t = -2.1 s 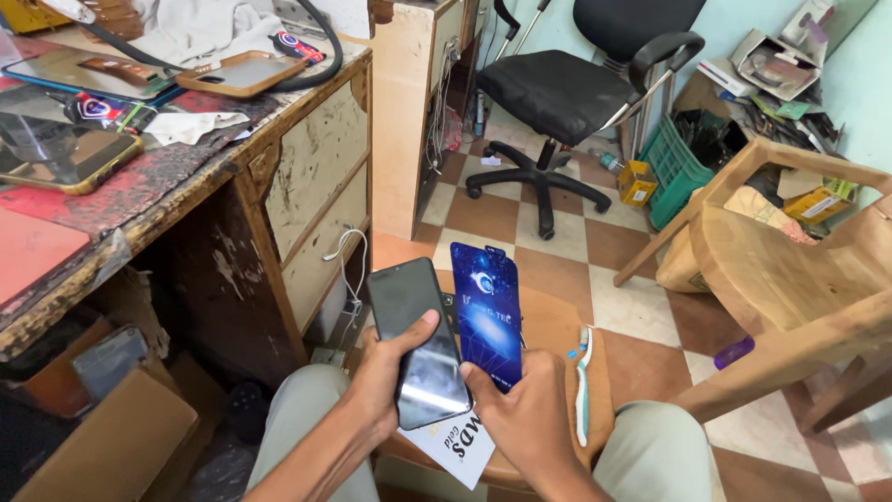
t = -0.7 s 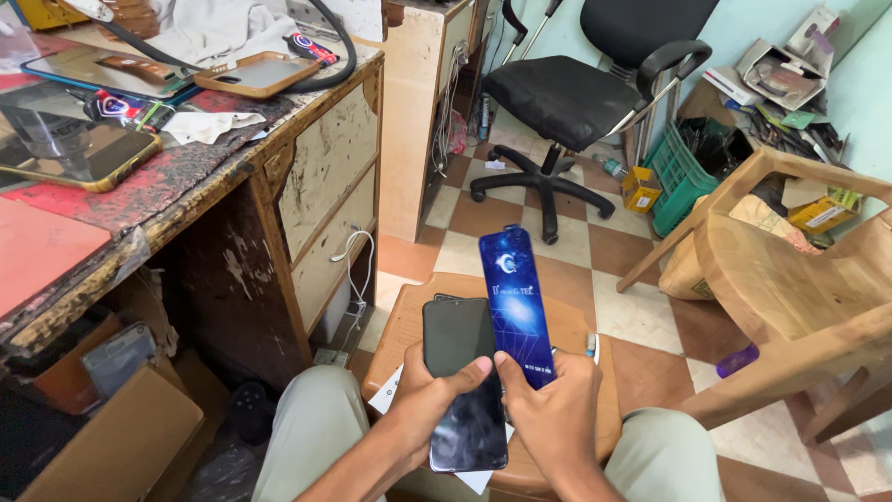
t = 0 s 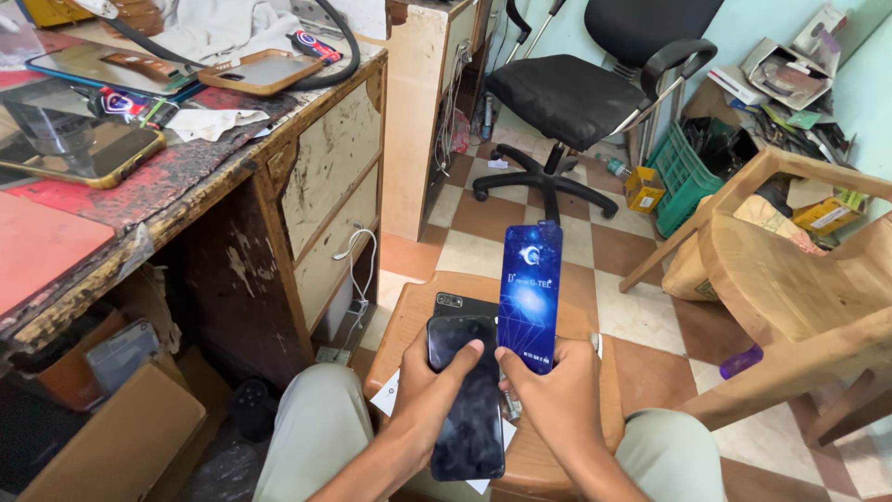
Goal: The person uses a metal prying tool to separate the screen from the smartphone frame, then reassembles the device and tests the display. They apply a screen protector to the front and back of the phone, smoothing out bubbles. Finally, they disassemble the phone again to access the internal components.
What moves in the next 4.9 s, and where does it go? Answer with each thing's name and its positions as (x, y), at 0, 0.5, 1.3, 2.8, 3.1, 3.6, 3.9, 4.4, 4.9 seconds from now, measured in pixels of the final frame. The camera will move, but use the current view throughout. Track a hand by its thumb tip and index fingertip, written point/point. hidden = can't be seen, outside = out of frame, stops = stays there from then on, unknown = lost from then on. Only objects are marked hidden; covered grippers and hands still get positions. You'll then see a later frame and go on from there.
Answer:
black smartphone: (466, 399) (466, 408) (462, 412) (450, 420) (450, 423) (455, 415) (454, 422) (456, 432) (467, 438)
blue printed screen protector: (530, 297) (512, 305) (498, 305) (502, 306) (491, 310) (519, 289) (495, 313) (483, 322) (483, 320)
left hand: (478, 345)/(472, 334) (508, 407)/(490, 364) (504, 424)/(499, 388) (492, 420)/(487, 390) (492, 426)/(487, 397) (495, 422)/(496, 373) (486, 438)/(476, 398) (486, 454)/(485, 409) (492, 465)/(484, 423)
right hand: (503, 351)/(507, 369) (500, 353)/(501, 377) (497, 353)/(502, 372) (495, 353)/(499, 364) (495, 360)/(501, 370) (509, 354)/(515, 352) (506, 365)/(527, 377) (500, 365)/(528, 382) (496, 363)/(518, 380)

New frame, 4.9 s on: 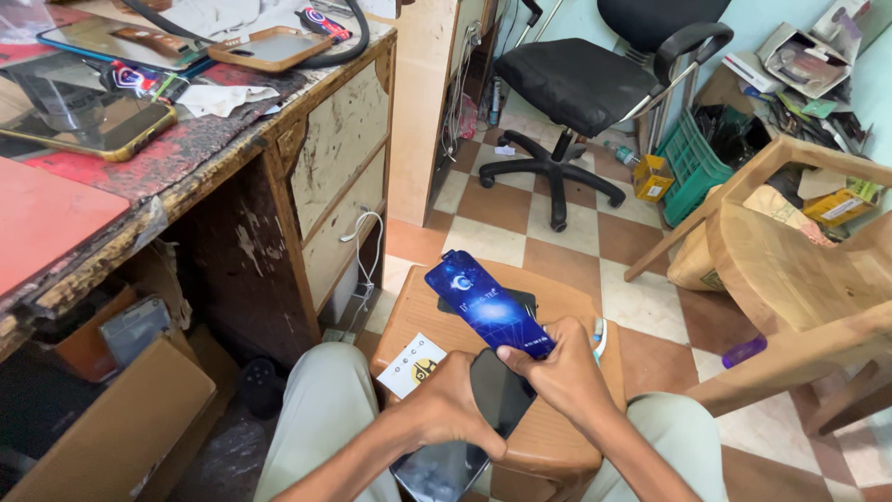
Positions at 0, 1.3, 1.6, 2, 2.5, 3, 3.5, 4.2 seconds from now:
black smartphone: (471, 423) (477, 435) (481, 401) (450, 329) (407, 338) (446, 364) (470, 378) (464, 383)
blue printed screen protector: (489, 307) (505, 308) (536, 283) (553, 279) (485, 304) (493, 305) (539, 286) (576, 313)
left hand: (496, 450)/(488, 409) (487, 475)/(486, 430) (468, 406)/(482, 374) (423, 298)/(412, 302) (433, 317)/(408, 317) (462, 318)/(457, 326) (515, 396)/(502, 353) (493, 390)/(496, 369)
right hand: (501, 350)/(524, 367) (521, 368)/(525, 371) (537, 343)/(538, 342) (527, 325)/(524, 326) (467, 363)/(476, 383) (473, 355)/(484, 386) (508, 331)/(510, 356) (549, 335)/(557, 330)

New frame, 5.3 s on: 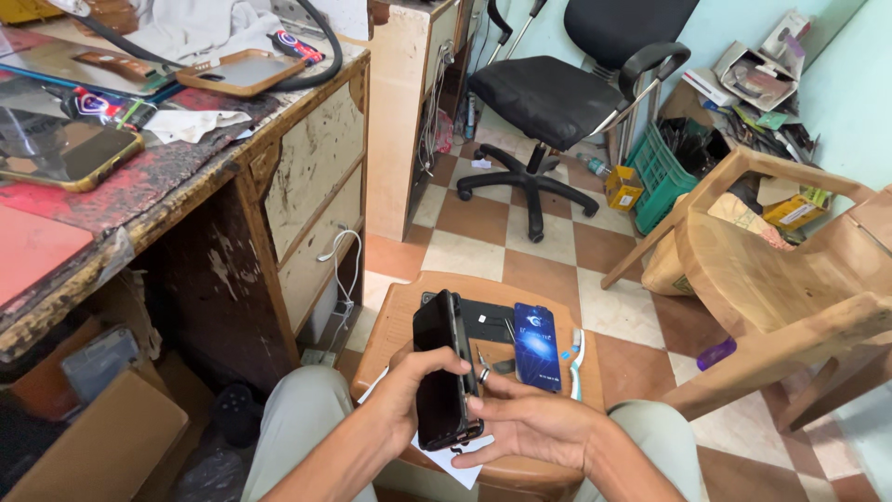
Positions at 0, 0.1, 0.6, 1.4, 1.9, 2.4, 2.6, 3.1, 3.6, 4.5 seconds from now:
black smartphone: (442, 371) (441, 368) (436, 359) (423, 351) (427, 361) (432, 368) (439, 377) (433, 370) (411, 354) (400, 345)
black phone panel with silver inside: hidden hidden hidden hidden hidden hidden hidden hidden (445, 343) (450, 317)
left hand: (458, 362)/(464, 361) (451, 360)/(468, 363) (437, 349)/(458, 328) (396, 333)/(467, 307) (399, 337)/(485, 320) (412, 352)/(483, 333) (417, 352)/(496, 334) (418, 345)/(488, 331) (398, 330)/(457, 308) (382, 320)/(419, 314)
right hand: (474, 398)/(447, 375) (475, 398)/(451, 379) (468, 383)/(456, 356) (441, 393)/(447, 372) (440, 405)/(450, 378) (444, 414)/(445, 385) (448, 422)/(449, 387) (443, 418)/(439, 382) (475, 360)/(465, 349) (480, 361)/(478, 362)

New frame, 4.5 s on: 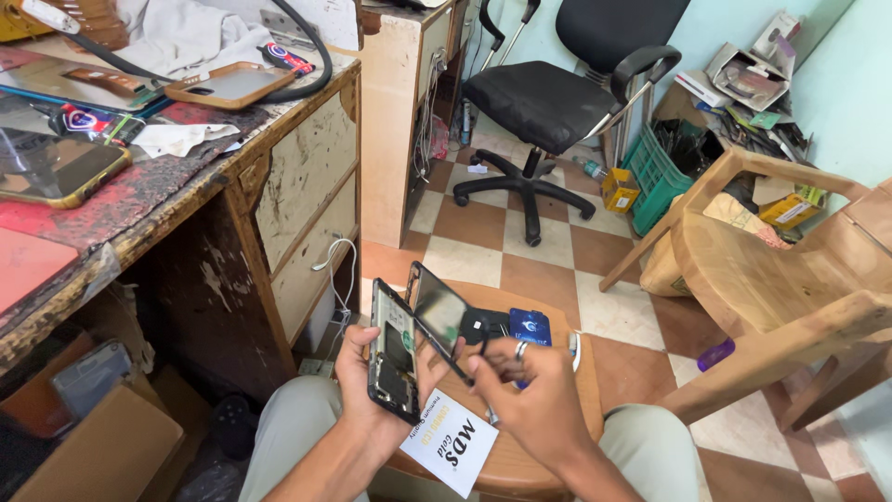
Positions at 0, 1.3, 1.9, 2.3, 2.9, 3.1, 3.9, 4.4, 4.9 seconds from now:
black smartphone: (393, 351) (404, 357) (416, 371) (425, 367) (399, 357) (394, 352) (389, 347) (367, 349) (379, 344)
black phone panel with silver inside: (442, 322) (460, 336) stops
small black phone component: (396, 389) (408, 397) (415, 409) (427, 404) (423, 386) (436, 425) (406, 423) (500, 339) (475, 355)
left hand: (375, 326)/(412, 320) (384, 338)/(426, 308) (405, 354)/(457, 344) (420, 344)/(470, 341) (379, 328)/(422, 322) (379, 323)/(420, 323) (365, 313)/(421, 317) (344, 314)/(390, 318) (354, 313)/(389, 319)
right hand: (473, 366)/(471, 367) (495, 350)/(499, 334) (424, 403)/(433, 367) (429, 400)/(427, 394) (428, 396)/(439, 379) (412, 426)/(413, 397) (396, 447)/(400, 441) (482, 342)/(494, 331) (467, 369)/(474, 340)

